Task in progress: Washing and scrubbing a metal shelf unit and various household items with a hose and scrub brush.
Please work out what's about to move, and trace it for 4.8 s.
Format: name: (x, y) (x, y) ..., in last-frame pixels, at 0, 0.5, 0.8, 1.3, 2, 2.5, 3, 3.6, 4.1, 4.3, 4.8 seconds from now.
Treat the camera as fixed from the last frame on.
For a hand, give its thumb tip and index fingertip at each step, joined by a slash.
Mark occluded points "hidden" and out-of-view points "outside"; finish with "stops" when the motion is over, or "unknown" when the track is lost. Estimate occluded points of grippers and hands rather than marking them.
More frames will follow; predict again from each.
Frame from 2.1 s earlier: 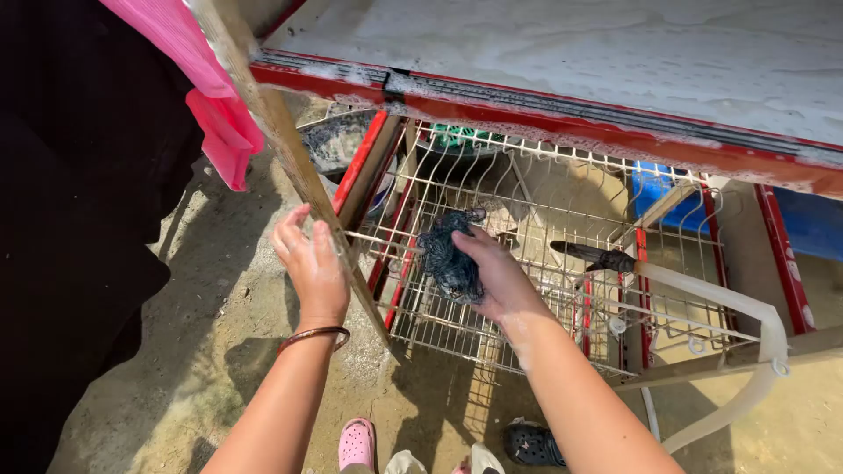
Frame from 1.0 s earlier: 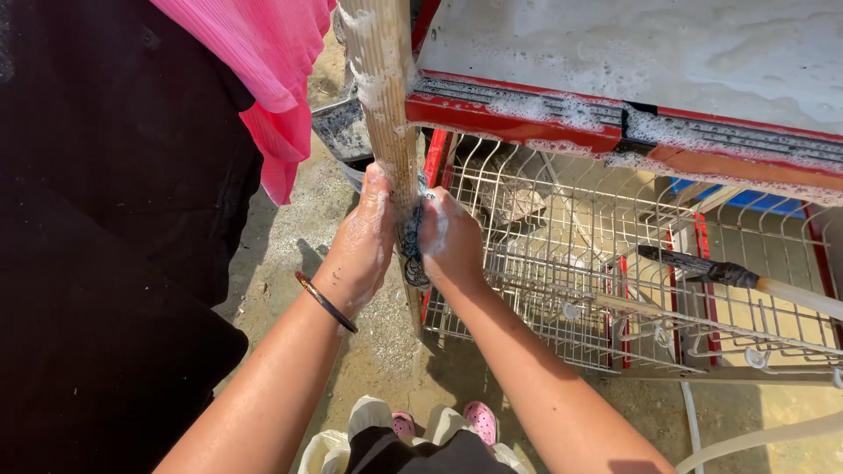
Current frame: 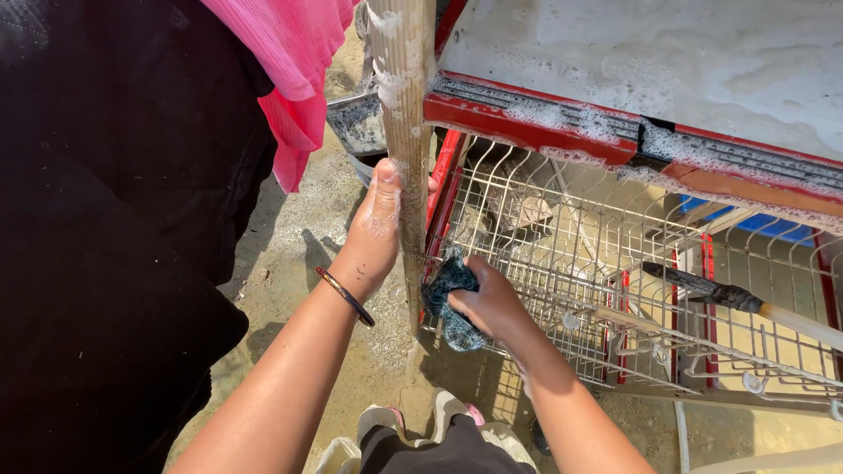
dark green mesh scrubber: (454, 300) (459, 282) (433, 256) (425, 267) (431, 266) (488, 302) (479, 274) (473, 288) (470, 273) (477, 276) (471, 308)
left hand: (383, 169)/(423, 174) (399, 170)/(434, 175) (397, 177)/(434, 174) (391, 173)/(428, 173) (397, 175)/(433, 176) (427, 283)/(431, 283) (445, 282)/(442, 283) (440, 265)/(441, 269) (433, 276)/(430, 271) (437, 276)/(431, 267) (432, 295)/(425, 289)
right hand: (453, 299)/(468, 262) (464, 310)/(475, 269) (448, 279)/(446, 237) (444, 258)/(441, 253) (458, 277)/(455, 259) (489, 298)/(513, 268) (468, 283)/(482, 247) (462, 295)/(489, 261) (459, 283)/(472, 245) (467, 288)/(481, 249) (459, 312)/(473, 282)

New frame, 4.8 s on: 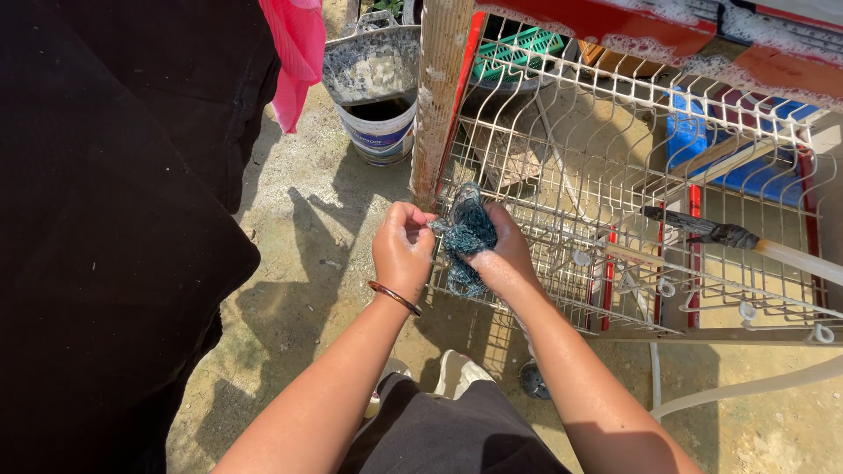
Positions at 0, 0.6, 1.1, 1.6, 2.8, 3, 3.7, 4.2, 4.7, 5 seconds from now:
dark green mesh scrubber: (465, 238) (455, 231) (456, 193) (459, 235) (457, 250) (454, 250) (444, 265) (429, 222) (505, 178) (469, 190)
left hand: (426, 226)/(420, 219) (424, 224)/(420, 214) (428, 218)/(432, 222) (427, 228)/(429, 228) (430, 223)/(435, 222) (431, 222)/(440, 218) (429, 235)/(433, 227) (403, 201)/(413, 208) (408, 193)/(417, 201) (432, 166)/(446, 165)
right hand: (453, 243)/(468, 215) (451, 228)/(459, 211) (450, 205)/(456, 174) (463, 242)/(471, 215) (456, 243)/(453, 226) (450, 242)/(454, 228) (442, 258)/(460, 230) (428, 209)/(445, 190) (515, 168)/(514, 164) (477, 177)/(469, 187)

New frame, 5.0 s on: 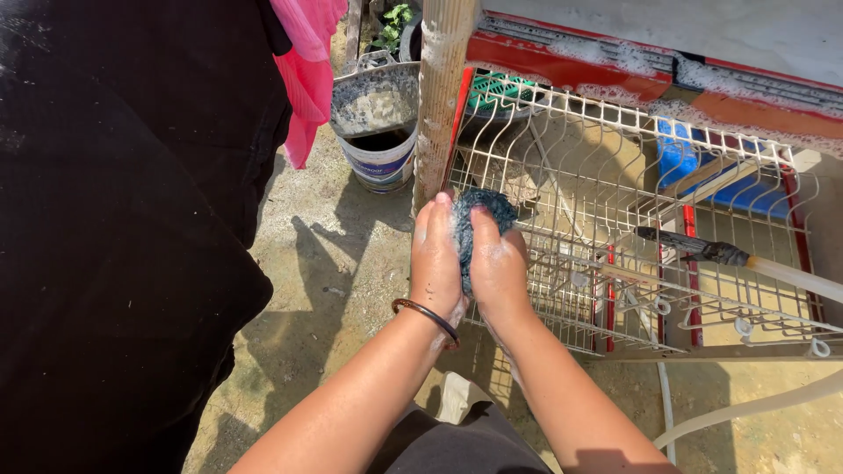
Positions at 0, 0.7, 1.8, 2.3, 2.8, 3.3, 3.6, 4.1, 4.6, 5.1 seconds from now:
dark green mesh scrubber: (477, 224) (450, 114) (427, 232) (427, 235) (440, 236) (449, 224) (433, 256) (513, 257) (462, 302) (454, 266)
left hand: (443, 203)/(454, 201) (390, 95)/(437, 102) (396, 85)/(484, 122) (398, 91)/(485, 124) (384, 127)/(458, 153) (389, 127)/(454, 157) (426, 171)/(446, 170) (439, 231)/(418, 235) (441, 271)/(445, 271) (434, 247)/(434, 246)
right hand: (484, 212)/(476, 221) (467, 124)/(470, 48) (438, 226)/(429, 202) (450, 235)/(436, 210) (456, 230)/(437, 208) (457, 223)/(446, 197) (431, 255)/(428, 227) (521, 248)/(523, 245) (463, 299)/(483, 280) (441, 278)/(472, 244)

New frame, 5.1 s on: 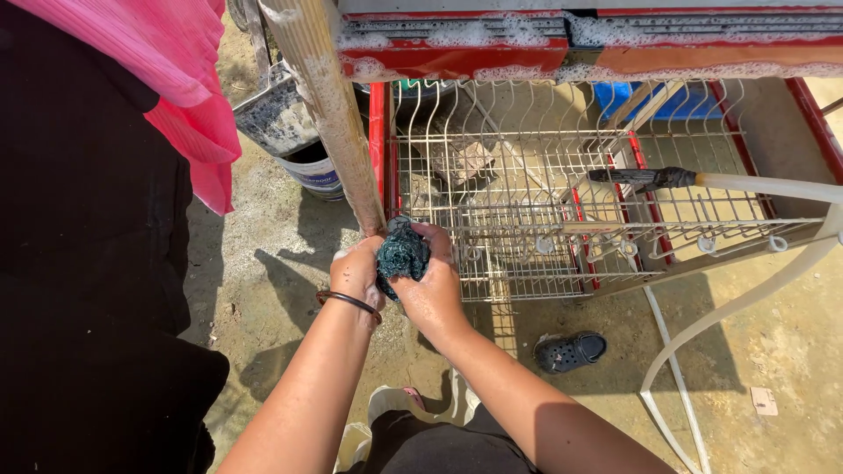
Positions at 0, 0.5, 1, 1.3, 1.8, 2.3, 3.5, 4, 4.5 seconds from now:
dark green mesh scrubber: (402, 255) (396, 204) (589, 183) (595, 186) (607, 191) (607, 164) (513, 199) (523, 193) (528, 183)
left hand: (382, 238)/(383, 237) (413, 245)/(396, 221) (449, 237)/(412, 245) (463, 234)/(424, 242) (488, 227)/(437, 236) (514, 236)/(446, 235) (514, 238)/(442, 223) (519, 235)/(446, 228) (518, 237)/(452, 229)
right hand: (393, 271)/(413, 228) (416, 230)/(424, 216) (576, 201)/(595, 182) (535, 209)/(537, 192) (613, 187)/(621, 165) (610, 164)/(610, 147) (506, 198)/(503, 180) (519, 200)/(525, 173) (526, 188)/(525, 170)

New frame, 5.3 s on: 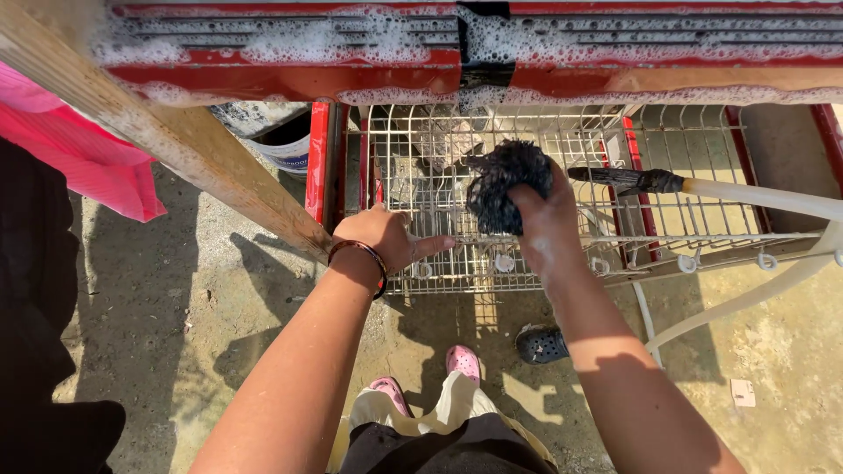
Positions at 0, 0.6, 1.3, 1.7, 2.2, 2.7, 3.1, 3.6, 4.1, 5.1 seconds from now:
dark green mesh scrubber: (506, 184) (436, 256) (433, 262) (432, 283) (419, 286) (399, 277) (398, 276) (396, 275) (395, 273) (460, 259)
left hand: (453, 240)/(399, 232) (458, 221)/(400, 251) (461, 224)/(403, 246) (456, 221)/(409, 227) (432, 198)/(407, 211) (433, 190)/(410, 201) (432, 193)/(410, 200) (431, 193)/(411, 197) (427, 197)/(406, 196) (433, 204)/(406, 207)
right hand: (510, 194)/(515, 161) (455, 230)/(454, 236) (454, 237)/(451, 235) (449, 262)/(440, 257) (428, 252)/(418, 246) (404, 266)/(413, 248) (421, 231)/(406, 219) (412, 237)/(404, 227) (406, 253)/(398, 244) (485, 242)/(473, 236)

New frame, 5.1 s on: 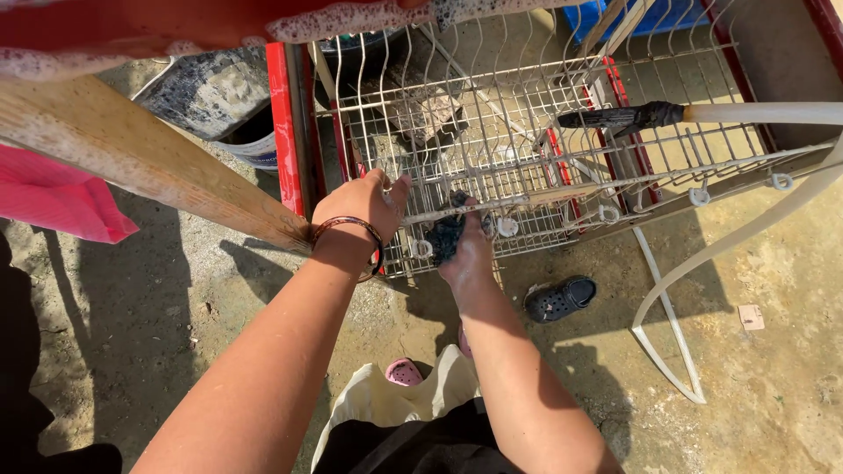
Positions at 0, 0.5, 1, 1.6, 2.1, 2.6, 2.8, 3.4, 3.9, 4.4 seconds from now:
dark green mesh scrubber: (449, 232) (434, 274) (506, 227) (513, 221) (505, 232) (582, 200) (591, 183) (596, 263) (587, 181) (585, 203)
left hand: (407, 176)/(380, 185) (403, 181)/(381, 187) (485, 175)/(459, 199) (517, 169)/(485, 199) (529, 177)/(490, 214) (572, 183)/(540, 196) (585, 166)/(543, 203) (566, 159)/(524, 199) stops
right hand: (472, 210)/(459, 205) (472, 242)/(457, 229) (522, 199)/(506, 197) (536, 204)/(525, 199) (534, 199)/(522, 203) (584, 227)/(595, 204) (583, 221)/(587, 192) (605, 249)/(600, 228) (608, 173)/(590, 168) (604, 197)/(591, 192)

